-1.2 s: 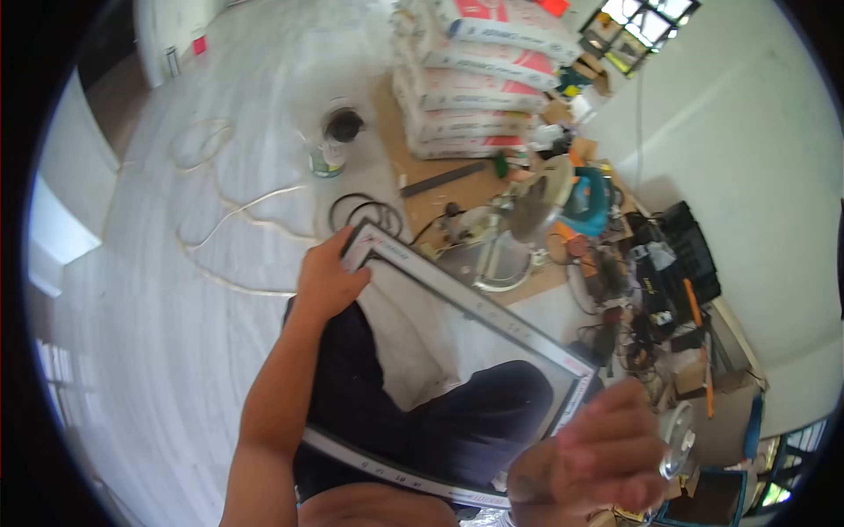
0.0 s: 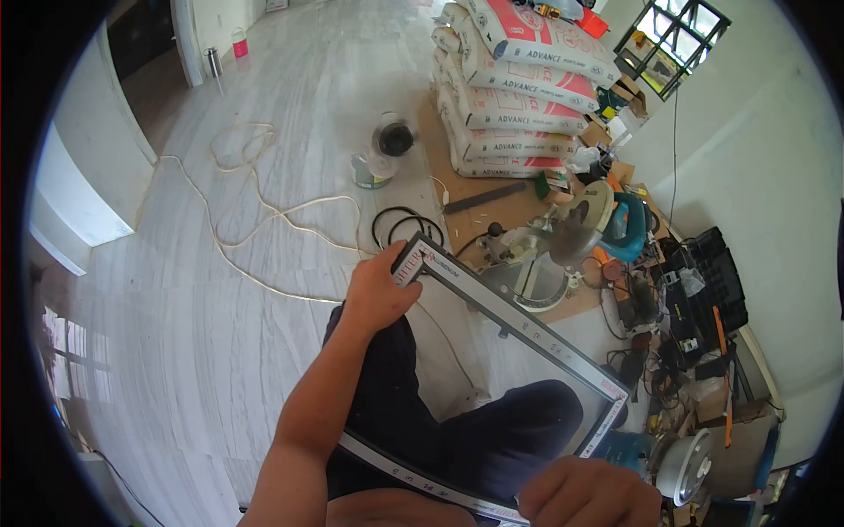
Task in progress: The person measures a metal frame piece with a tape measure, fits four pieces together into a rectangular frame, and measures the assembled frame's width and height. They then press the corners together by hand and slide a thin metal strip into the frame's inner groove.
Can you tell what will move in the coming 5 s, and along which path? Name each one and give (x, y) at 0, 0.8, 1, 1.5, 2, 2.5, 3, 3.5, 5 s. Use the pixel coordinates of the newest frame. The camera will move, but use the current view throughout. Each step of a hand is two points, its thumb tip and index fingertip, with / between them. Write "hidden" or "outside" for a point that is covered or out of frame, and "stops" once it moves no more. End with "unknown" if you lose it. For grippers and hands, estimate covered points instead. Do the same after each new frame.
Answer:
rectangular aluminum frame: (475, 385) (454, 396) (462, 390) (650, 381) (729, 269) (618, 319) (646, 400) (608, 417) (649, 413)
left hand: (419, 284)/(403, 245) (410, 287)/(406, 250) (428, 280)/(418, 227) (677, 169)/(632, 41) unknown
right hand: outside (538, 368)/(557, 332) (571, 368)/(586, 334) (755, 390)/(800, 369) (766, 262)/(798, 242) (645, 260)/(686, 229) (702, 316)/(715, 250) (747, 372)/(704, 304) (726, 415)/(721, 391)

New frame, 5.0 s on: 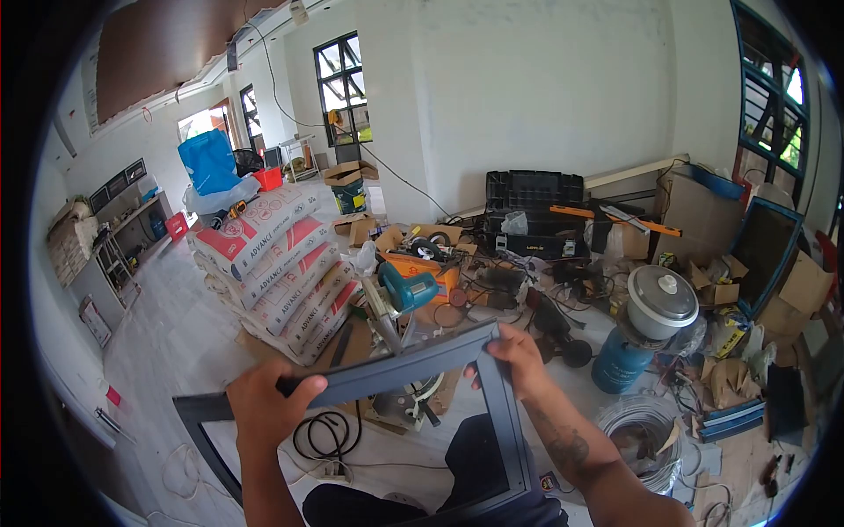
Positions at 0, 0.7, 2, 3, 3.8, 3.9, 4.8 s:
rectangular aluminum frame: (376, 435) (363, 504) (365, 485) (375, 472) (373, 494) (369, 495) (343, 494)
left hand: (324, 383)/(287, 388) (330, 443)/(310, 454) (338, 422)/(331, 418) (397, 399)/(387, 405) (369, 422)/(357, 422) (368, 425)/(353, 423) (368, 442)/(341, 427)
right hand: (492, 343)/(473, 336) (425, 394)/(417, 396) (432, 402)/(424, 395) (460, 408)/(431, 404) (418, 423)/(415, 413) (417, 424)/(416, 413) (442, 436)/(424, 433)

